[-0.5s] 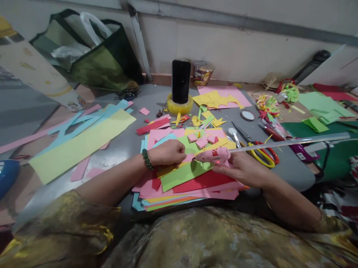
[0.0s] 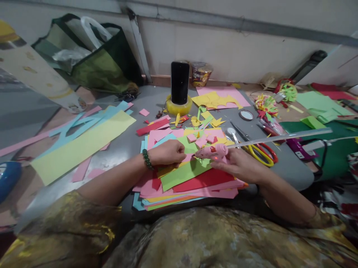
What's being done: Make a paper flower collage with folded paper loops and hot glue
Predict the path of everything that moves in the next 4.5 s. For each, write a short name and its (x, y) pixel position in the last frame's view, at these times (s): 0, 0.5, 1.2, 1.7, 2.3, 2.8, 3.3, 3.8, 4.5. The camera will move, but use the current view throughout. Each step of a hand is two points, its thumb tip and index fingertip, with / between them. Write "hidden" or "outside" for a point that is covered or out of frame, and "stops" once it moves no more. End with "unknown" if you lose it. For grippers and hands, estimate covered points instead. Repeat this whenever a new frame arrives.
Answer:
pink hot glue gun: (214, 152) (227, 155) (260, 164) (279, 112) (269, 123) (274, 121) stops
short pink paper strip: (188, 158) (191, 154) (192, 142) (188, 132) (190, 135) (197, 144) (200, 144) (199, 145) (198, 150)
left hand: (182, 158)/(179, 163) (196, 159)/(182, 158) (197, 142)/(188, 145) (193, 131)/(183, 131) (198, 139)/(185, 136) (202, 144)/(190, 146) (202, 148)/(195, 151) (201, 149)/(197, 153) (201, 148)/(196, 148)

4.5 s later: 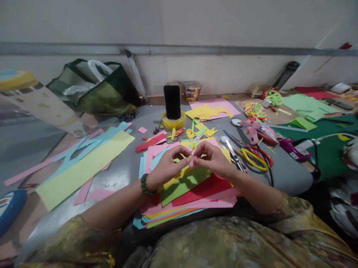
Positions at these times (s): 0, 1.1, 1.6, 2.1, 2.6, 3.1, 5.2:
pink hot glue gun: (252, 128) (252, 128) (252, 128) (252, 128) (252, 128) (252, 128) (213, 163)
short pink paper strip: (191, 161) (209, 153) (207, 157) stops
short pink paper strip: hidden hidden (160, 137) (160, 137) (180, 150) (197, 169) (184, 169)
left hand: (194, 159)/(190, 160) (156, 139)/(152, 147) (158, 140)/(149, 147) (161, 144)/(160, 148) (185, 155)/(177, 159) (186, 164)/(173, 169) (183, 171)/(175, 174)
right hand: (189, 162)/(197, 156) (207, 147)/(211, 144) (228, 130)/(228, 132) (229, 133)/(229, 133) (198, 150)/(201, 146) (205, 163)/(207, 155) (207, 173)/(206, 171)

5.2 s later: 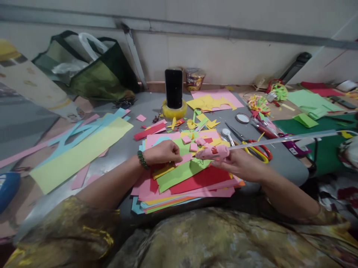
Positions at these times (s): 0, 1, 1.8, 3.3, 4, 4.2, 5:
pink hot glue gun: (215, 153) hidden (259, 113) (261, 125) stops
short pink paper strip: (184, 159) (183, 159) (167, 119) (188, 141) (195, 148) (195, 149) (195, 151)
left hand: (183, 161)/(174, 163) (185, 163)/(175, 162) (174, 128)/(164, 127) (193, 144)/(183, 146) (200, 151)/(193, 159) (201, 154)/(195, 159) (196, 157)/(194, 164)

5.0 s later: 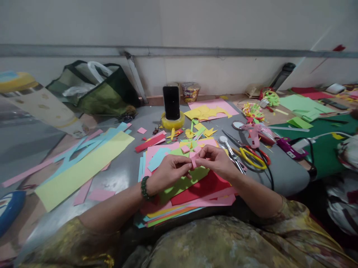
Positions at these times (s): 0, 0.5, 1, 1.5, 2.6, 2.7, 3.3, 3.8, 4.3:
short pink paper strip: (194, 160) (195, 162) (195, 166) (195, 167) (183, 158) stops
short light blue paper strip: (158, 158) (158, 158) (158, 158) (158, 158) (158, 158) (158, 158) (166, 156) stops
left hand: (194, 166)/(193, 173) (194, 167)/(193, 176) (194, 169)/(193, 179) (196, 171)/(195, 180) (168, 152)/(167, 153) (165, 156)/(163, 150) (161, 163)/(153, 158) (161, 162)/(151, 160) (160, 155)/(153, 158)
right hand: (193, 161)/(202, 160) (195, 161)/(202, 157) (192, 166)/(197, 156) (193, 164)/(197, 157) (212, 140)/(214, 140) (212, 140)/(215, 140) (213, 140)/(216, 140) (210, 145)/(212, 144) (208, 148)/(198, 147)

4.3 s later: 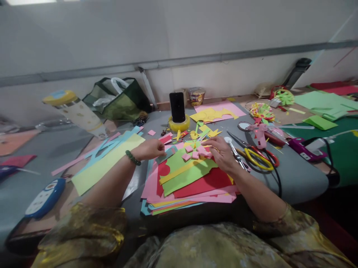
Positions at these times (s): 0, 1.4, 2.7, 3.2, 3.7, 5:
short light blue paper strip: (168, 152) (164, 156) (155, 155) (165, 150) (171, 155) (179, 150)
left hand: (166, 153)/(159, 156) (171, 154)/(164, 151) (159, 150)/(155, 154) (172, 146)/(165, 148) (181, 149)/(174, 151) (157, 137)/(151, 122)
right hand: (209, 147)/(200, 146) (215, 142)/(210, 138) (204, 119)/(205, 117) (188, 141)/(181, 136) (183, 155)/(184, 158) (185, 144)/(193, 144)

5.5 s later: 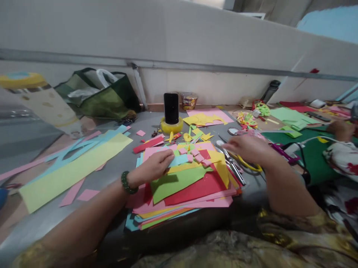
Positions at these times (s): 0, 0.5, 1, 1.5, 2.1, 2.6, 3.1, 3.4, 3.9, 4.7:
pink hot glue gun: (253, 135) (260, 129) (191, 165) (184, 164) (186, 165) (247, 122) (247, 135) (239, 136) stops
short light blue paper strip: (180, 159) (179, 170) (180, 171) (179, 170) (179, 171) (172, 161) (173, 155) (176, 155) (178, 153) (182, 158)
left hand: (177, 155)/(168, 164) (177, 173)/(171, 173) (177, 173)/(172, 174) (177, 173)/(172, 175) (176, 173)/(171, 175) (174, 167)/(167, 162) (175, 160)/(168, 156) (180, 159)/(170, 157) (181, 155)/(174, 158) (180, 163)/(179, 166)
right hand: (219, 146)/(232, 152) (250, 132)/(256, 141) (201, 175)/(216, 181) (195, 172)/(219, 174) (197, 174)/(220, 174) (238, 129)/(247, 139) (239, 139)/(243, 146) (229, 145)/(232, 146) (181, 159)/(182, 162) (177, 162)/(190, 160)

